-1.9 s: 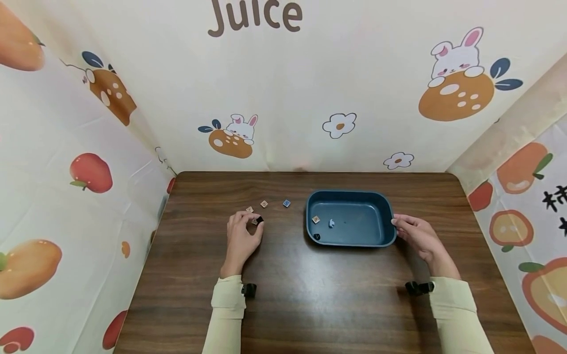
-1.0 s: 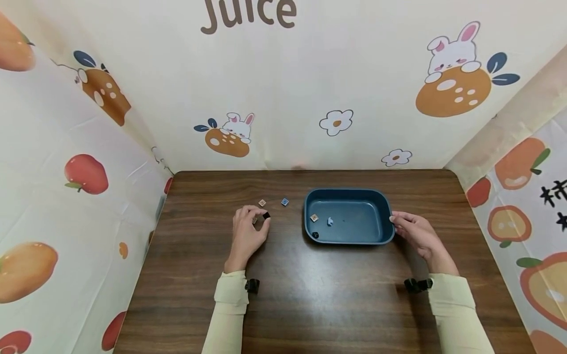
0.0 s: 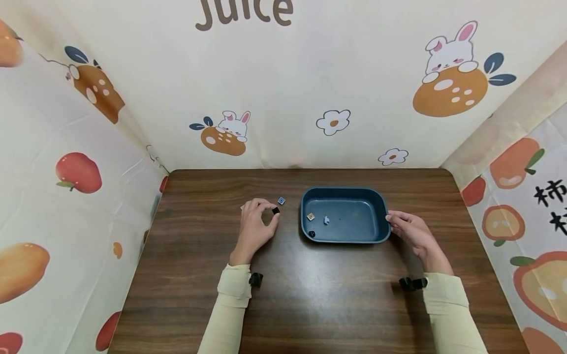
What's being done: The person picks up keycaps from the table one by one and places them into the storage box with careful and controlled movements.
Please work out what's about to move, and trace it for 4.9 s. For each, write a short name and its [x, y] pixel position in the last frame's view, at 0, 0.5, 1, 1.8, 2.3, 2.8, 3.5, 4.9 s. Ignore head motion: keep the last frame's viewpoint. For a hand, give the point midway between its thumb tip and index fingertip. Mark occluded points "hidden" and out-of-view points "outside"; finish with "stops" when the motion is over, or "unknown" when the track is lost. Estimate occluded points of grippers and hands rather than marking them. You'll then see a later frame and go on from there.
black keycap: [276, 210] [284, 207] [292, 208] [303, 211] [306, 211] [313, 214] [319, 217] [322, 220]
left hand: [278, 213] [286, 209] [295, 210] [306, 213] [309, 213] [316, 216] [322, 219] [328, 221]

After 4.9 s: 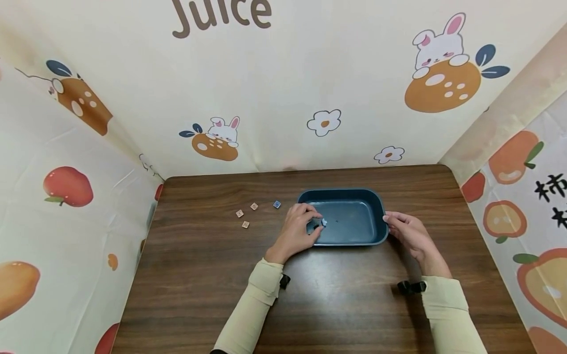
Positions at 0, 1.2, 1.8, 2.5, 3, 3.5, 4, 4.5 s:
left hand: [323, 224] [261, 218] [244, 225] stops

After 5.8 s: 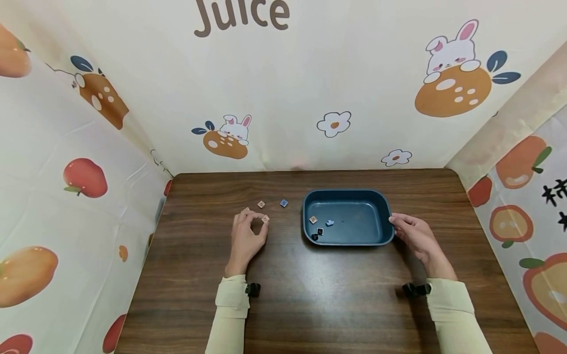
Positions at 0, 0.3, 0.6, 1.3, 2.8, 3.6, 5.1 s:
beige keycap: [265, 218] [271, 218] [275, 217] [280, 216] [302, 215] [315, 219] [327, 221]
left hand: [266, 222] [271, 222] [274, 220] [280, 220] [303, 217] [316, 221] [330, 224]

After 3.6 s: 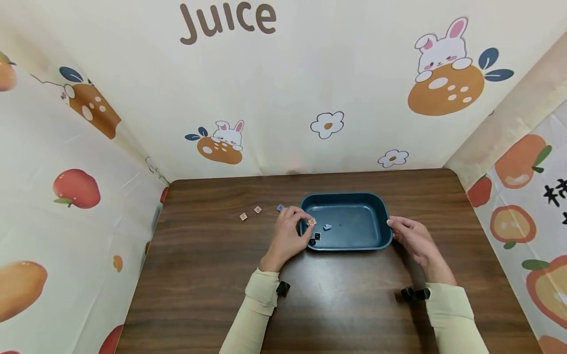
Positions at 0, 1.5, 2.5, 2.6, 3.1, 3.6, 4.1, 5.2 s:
beige keycap: [312, 222] [324, 225] [318, 229] stops
left hand: [312, 224] [326, 227] [303, 219] [299, 219] [283, 221] [264, 218] [251, 220] [244, 220]

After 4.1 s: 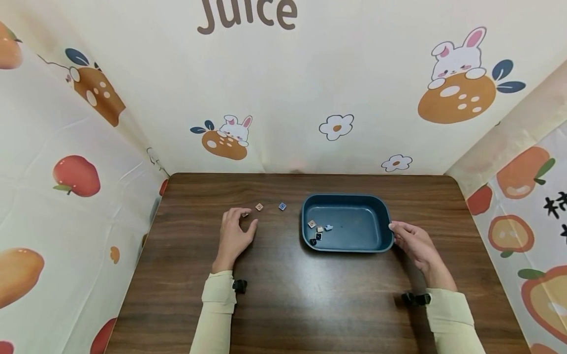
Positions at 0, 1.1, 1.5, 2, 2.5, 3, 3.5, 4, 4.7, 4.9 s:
beige keycap: [245, 214] [245, 214] [244, 213] [245, 214] [246, 216] [248, 216] [255, 218] [264, 216] [279, 210] [285, 212]
left hand: [253, 217] [246, 217] [245, 216] [245, 217] [247, 219] [249, 219] [256, 221] [266, 219] [280, 213] [287, 213]

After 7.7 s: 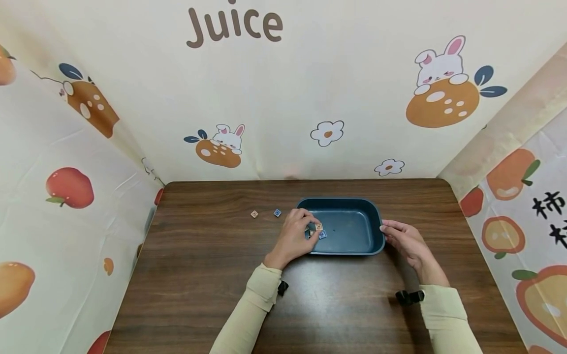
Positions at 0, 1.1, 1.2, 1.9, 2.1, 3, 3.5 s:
left hand: [320, 230] [323, 230] [323, 230] [294, 218] [281, 214] [260, 214] [254, 215]

